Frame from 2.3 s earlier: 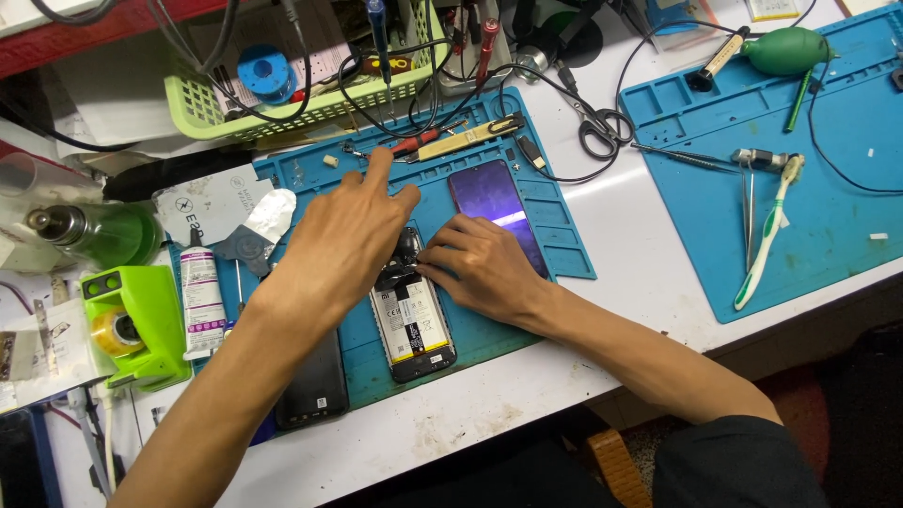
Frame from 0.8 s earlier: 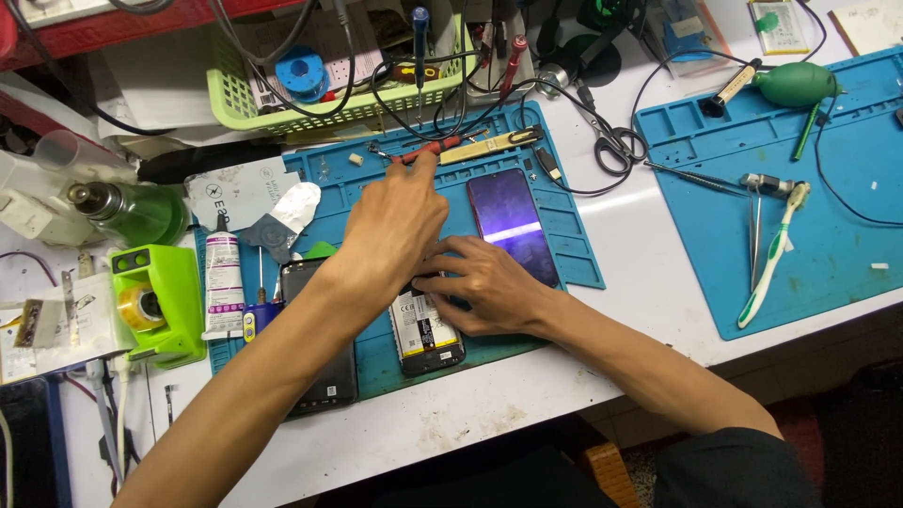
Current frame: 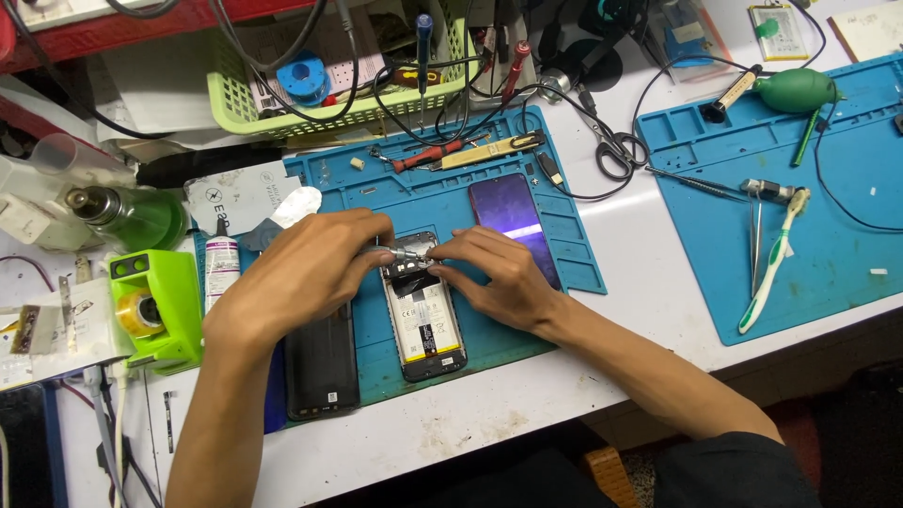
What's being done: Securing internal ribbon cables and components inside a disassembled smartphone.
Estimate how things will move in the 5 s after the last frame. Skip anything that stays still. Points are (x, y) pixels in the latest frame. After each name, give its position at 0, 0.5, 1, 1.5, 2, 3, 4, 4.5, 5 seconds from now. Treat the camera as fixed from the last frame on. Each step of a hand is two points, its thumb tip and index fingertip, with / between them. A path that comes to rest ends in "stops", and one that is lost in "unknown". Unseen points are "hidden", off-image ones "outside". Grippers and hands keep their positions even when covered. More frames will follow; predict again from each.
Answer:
left hand: (381, 254)/(395, 240) (386, 261)/(400, 243) (390, 266)/(401, 258) (393, 266)/(402, 256) (385, 273)/(387, 267) (380, 268)/(394, 238) (393, 233)/(395, 237) (405, 221)/(402, 228) (404, 214)/(407, 210)
right hand: (437, 266)/(426, 257) (437, 264)/(428, 264) (437, 266)/(428, 263) (442, 259)/(433, 259) (450, 246)/(438, 248) (445, 250)/(433, 247) (444, 258)/(441, 245) (438, 292)/(434, 276) (440, 293)/(434, 276)

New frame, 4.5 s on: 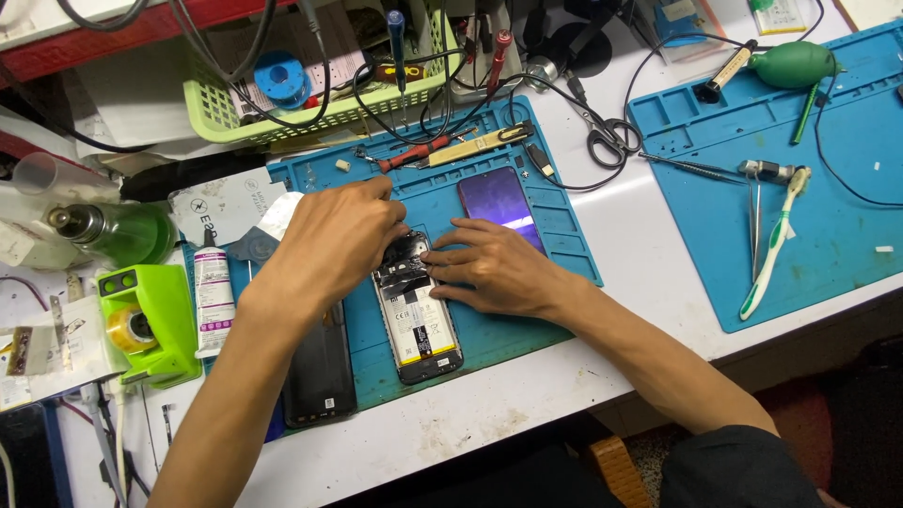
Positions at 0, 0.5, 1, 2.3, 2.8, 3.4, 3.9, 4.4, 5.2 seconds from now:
silver precision screwdriver: hidden hidden hidden hidden (376, 250) (368, 270) (382, 276) (390, 294) (390, 296)
left hand: (392, 224)/(390, 230) (390, 216)/(394, 212) (420, 217)/(405, 206) (429, 204)/(424, 208) (369, 252)/(382, 240) (350, 271)/(357, 291) (370, 286)/(372, 288) (378, 304)/(387, 278) (376, 303)/(391, 273)
right hand: (430, 293)/(425, 277) (432, 294)/(425, 278) (429, 318)/(414, 285) (436, 361)/(416, 304) (429, 262)/(414, 251) (402, 270)/(387, 262) (413, 281)/(398, 274) (418, 284)/(404, 282) (417, 285)/(409, 286)

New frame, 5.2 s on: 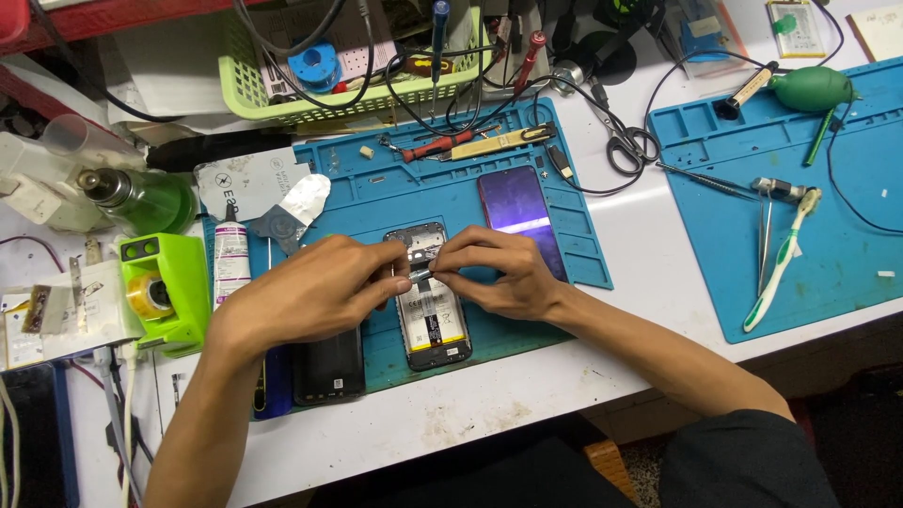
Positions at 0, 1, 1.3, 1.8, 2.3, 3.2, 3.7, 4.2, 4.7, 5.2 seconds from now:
silver precision screwdriver: (412, 279) (404, 259) (403, 261) (401, 243) (420, 223) hidden hidden hidden hidden hidden
left hand: (400, 285)/(414, 258) (386, 271)/(403, 253) (388, 269)/(405, 252) (406, 256)/(392, 245) (423, 237)/(406, 220) (419, 218)/(416, 219) (421, 221)/(428, 216) (441, 209)/(448, 202) (445, 206)/(465, 193) (439, 202)/(438, 197)
right hand: (439, 271)/(432, 271) (455, 245)/(446, 245) (455, 244)/(446, 244) (453, 243)/(449, 236) (464, 229)/(460, 220) (447, 255)/(454, 223) (448, 257)/(453, 225) stops

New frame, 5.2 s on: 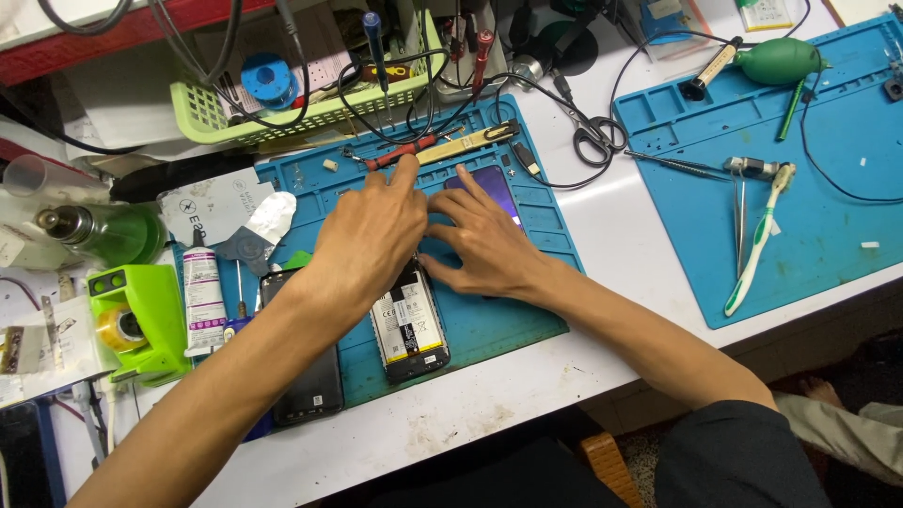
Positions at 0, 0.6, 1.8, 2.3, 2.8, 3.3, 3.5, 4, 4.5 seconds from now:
left hand: (399, 211)/(398, 205) (394, 209)/(397, 214) (359, 275)/(362, 281) (360, 279)/(363, 278) (361, 279)/(365, 274) (357, 277)/(361, 272) (351, 275)/(357, 269) stops
right hand: (414, 261)/(423, 237) (411, 278)/(421, 236) (399, 283)/(386, 274) (401, 273)/(389, 270) (400, 277)/(390, 274) (404, 262)/(389, 262) stops

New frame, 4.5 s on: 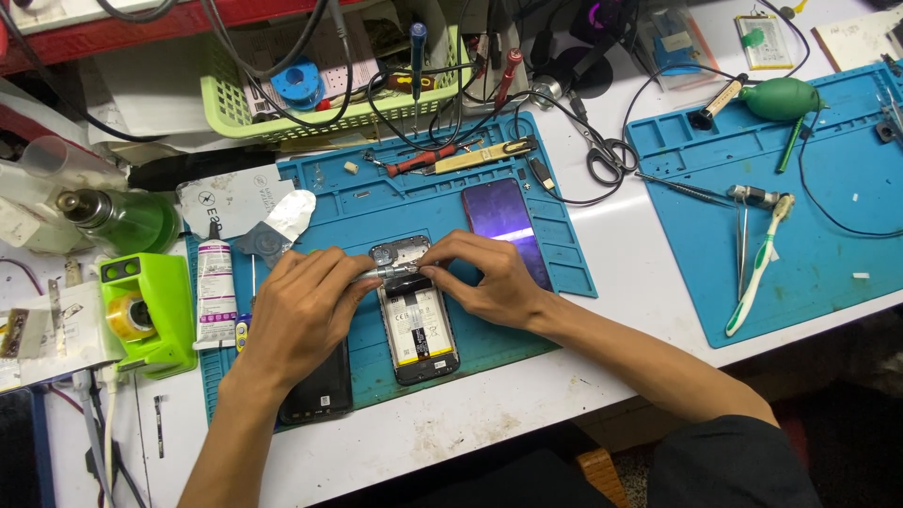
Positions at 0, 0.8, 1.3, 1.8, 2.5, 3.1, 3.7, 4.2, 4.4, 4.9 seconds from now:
silver precision screwdriver: (378, 274) (374, 270) (373, 270) (374, 270) (377, 271) (384, 279) (372, 346) hidden hidden hidden
left hand: (372, 276)/(375, 271) (367, 271)/(371, 268) (365, 269)/(369, 271) (365, 269)/(370, 269) (367, 269)/(372, 274) (372, 277)/(375, 277) (367, 354)/(359, 346) (397, 371)/(372, 375) (405, 369)/(377, 376) (362, 393)/(425, 353)
right hand: (426, 264)/(415, 262) (426, 263)/(417, 257) (424, 263)/(418, 259) (425, 265)/(415, 258) (423, 267)/(421, 265) (425, 275)/(419, 274) (439, 348)/(408, 312) (438, 373)/(411, 329) stops

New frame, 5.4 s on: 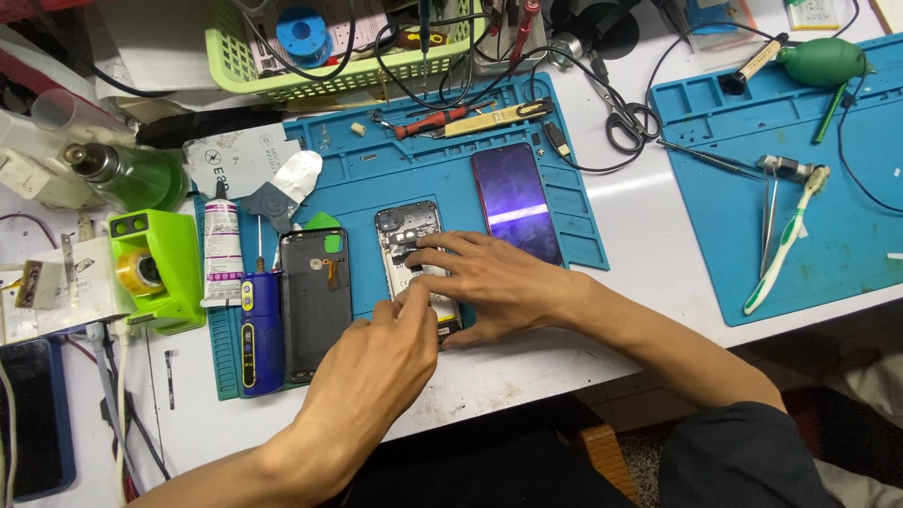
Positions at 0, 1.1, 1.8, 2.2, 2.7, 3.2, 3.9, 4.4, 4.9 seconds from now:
opened smartphone with exposed battery: (418, 274) (418, 274) (417, 258) (412, 243) stops
silver precision screwdriver: hidden hidden (354, 261) (355, 240) (365, 249) (376, 251) stops
left hand: (397, 325)/(399, 326) (405, 323)/(404, 324) (363, 269)/(348, 262) (356, 243)/(361, 238) (367, 253)/(377, 237) (364, 256)/(383, 248) (367, 256)/(380, 249) (362, 252)/(377, 245) (362, 247)/(379, 244)
right hand: (442, 344)/(421, 290) (438, 353)/(418, 289) (439, 327)/(418, 272) (425, 290)/(417, 245) (423, 260)/(410, 251) (424, 257)/(409, 246) (423, 257)/(412, 246) (424, 256)/(412, 248) (431, 242)/(424, 245)

